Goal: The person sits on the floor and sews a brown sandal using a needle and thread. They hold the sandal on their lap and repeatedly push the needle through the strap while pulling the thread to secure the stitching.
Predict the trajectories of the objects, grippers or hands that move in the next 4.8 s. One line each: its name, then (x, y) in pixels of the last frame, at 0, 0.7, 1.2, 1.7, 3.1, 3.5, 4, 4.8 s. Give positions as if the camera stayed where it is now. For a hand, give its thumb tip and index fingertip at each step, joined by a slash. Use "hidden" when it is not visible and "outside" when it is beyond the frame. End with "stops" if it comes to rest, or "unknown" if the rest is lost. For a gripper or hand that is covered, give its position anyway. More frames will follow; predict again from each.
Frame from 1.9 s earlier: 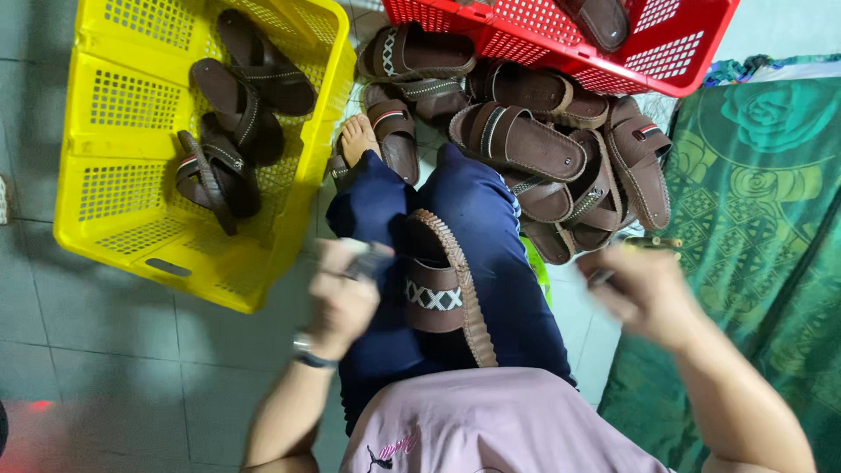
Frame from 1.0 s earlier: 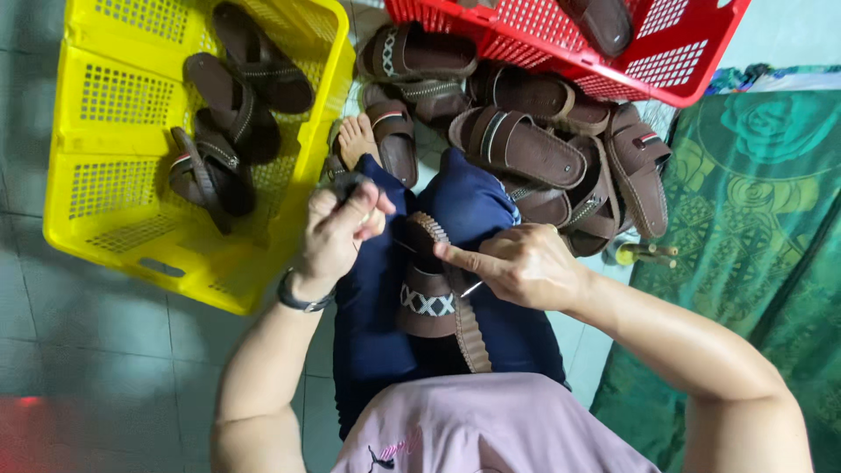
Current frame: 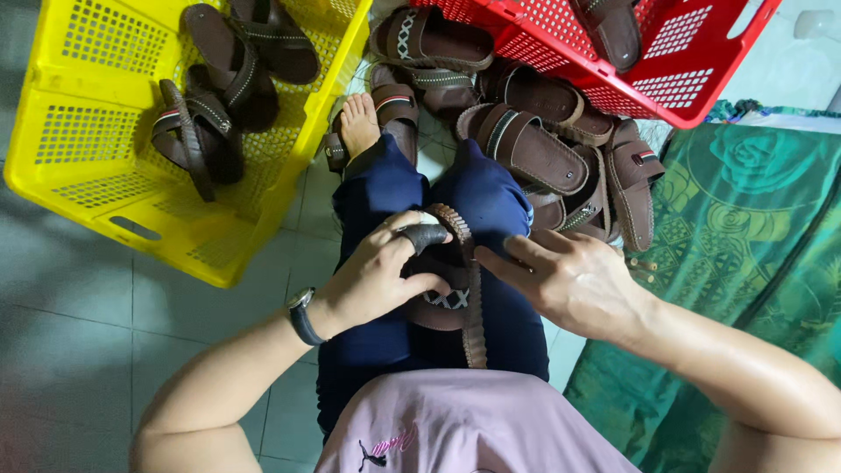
sewing needle awl with handle: (513, 263) (481, 263) (487, 263) (499, 283) (655, 276) (583, 275) (490, 274) (505, 257)
left hand: (457, 287)/(444, 236) (440, 305)/(431, 285) (444, 268)/(442, 249) (453, 272)/(439, 242) (395, 240)/(399, 243) (409, 258)/(393, 207) (421, 200)/(437, 222) (460, 300)/(449, 253)
right hand: (520, 273)/(487, 257) (488, 273)/(484, 262) (487, 275)/(472, 259) (497, 312)/(484, 271) (700, 278)/(690, 265) (550, 270)/(545, 230) (496, 246)/(458, 237) (516, 265)/(482, 250)

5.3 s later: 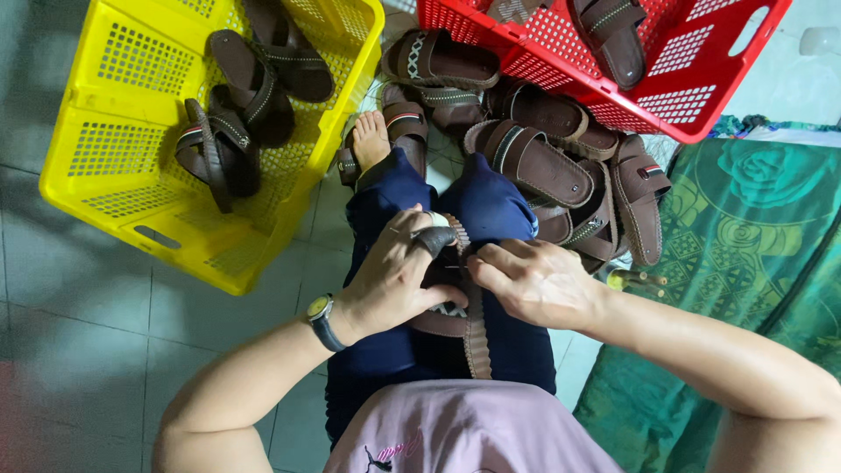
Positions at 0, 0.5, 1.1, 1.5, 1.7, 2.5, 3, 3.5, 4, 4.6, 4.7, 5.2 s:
brown sandal with white cross-stitched strap: (460, 297) (455, 294) (462, 300) (464, 301) (460, 302) (426, 292) (430, 301) (428, 296) (427, 295) (425, 297) (438, 294) (429, 299)
sewing needle awl with handle: (494, 267) (484, 268) (509, 266) (525, 265) (658, 277) (458, 334) hidden hidden hidden (448, 268) (447, 269) (441, 268)
left hand: (470, 297)/(451, 242) (443, 280)/(446, 272) (489, 277)/(473, 246) (493, 287)/(485, 244) (485, 289)/(481, 244) (324, 288)/(297, 279) (437, 295)/(411, 232) (425, 298)/(407, 228) (432, 296)/(418, 256) (420, 287)/(403, 258) (398, 289)/(390, 285) (397, 290)/(397, 281)
right hand: (492, 277)/(473, 267) (485, 278)/(477, 258) (553, 296)/(507, 257) (527, 282)/(522, 229) (560, 285)/(539, 258) (431, 345)/(442, 307) (478, 318)/(470, 285) (453, 281)/(421, 268) (473, 277)/(423, 267) (450, 280)/(441, 251) (459, 281)/(451, 255) (446, 280)/(436, 265)

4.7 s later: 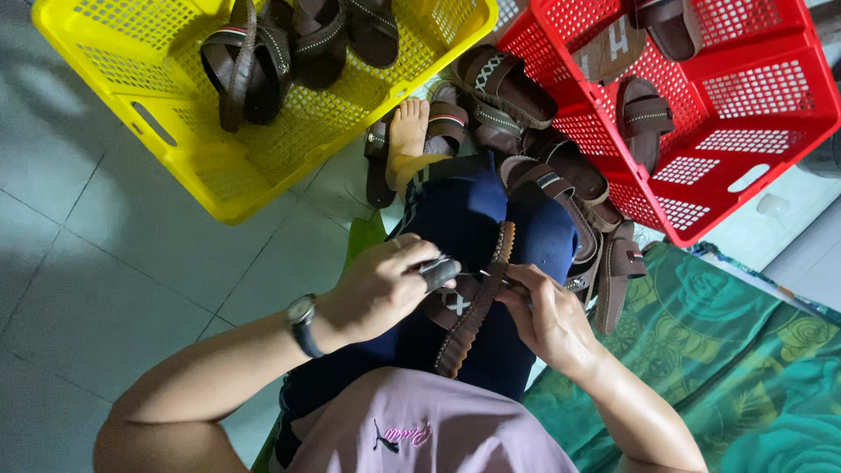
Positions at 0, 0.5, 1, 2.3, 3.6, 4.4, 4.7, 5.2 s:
brown sandal with white cross-stitched strap: (470, 300) (465, 308) (476, 302) (505, 322) (490, 296) (476, 302) (488, 299) (491, 311)
sewing needle awl with handle: (499, 280) (492, 277) hidden hidden hidden (492, 280) (508, 280) (547, 281)
left hand: (450, 282)/(444, 275) (459, 283)/(462, 275) (455, 289)/(462, 258) (497, 301)/(504, 244) (485, 305)/(492, 239) (464, 276)/(465, 257) (467, 290)/(467, 268) (505, 298)/(516, 251)
right hand: (500, 295)/(516, 269) (489, 290)/(493, 272) (505, 293)/(487, 269) (578, 311)/(579, 284) (505, 288)/(486, 266) (493, 287)/(498, 272) (506, 290)/(494, 270) (549, 300)/(545, 254)

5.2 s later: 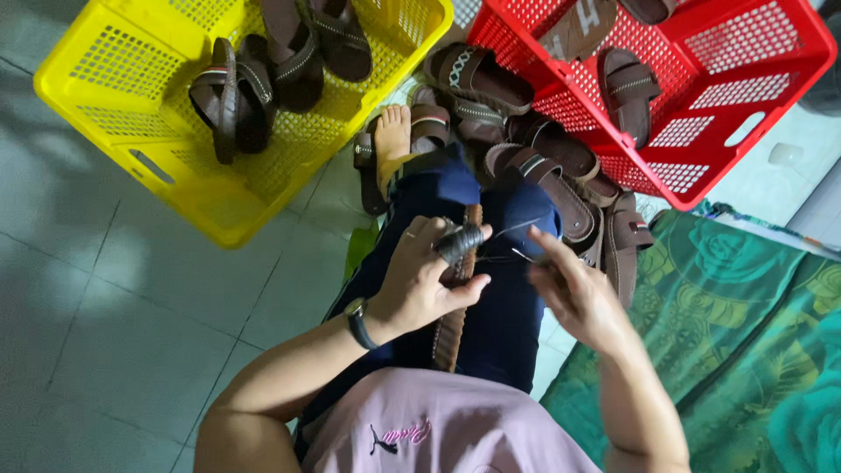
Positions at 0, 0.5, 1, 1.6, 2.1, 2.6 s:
brown sandal with white cross-stitched strap: (452, 289) (458, 300) (502, 195) (432, 173) (475, 233) (475, 233)
sewing needle awl with handle: (530, 260) hidden hidden hidden (563, 280) (605, 341)
left hand: (487, 281)/(489, 233) (454, 263)/(450, 231) (517, 170)/(466, 73) (398, 331)/(339, 271) (373, 319)/(344, 278) (353, 311)/(335, 286)
right hand: (534, 278)/(522, 233) (754, 349)/(734, 360) (489, 268)/(508, 233) (424, 197)/(429, 200) (562, 265)/(557, 249) (605, 318)/(605, 305)

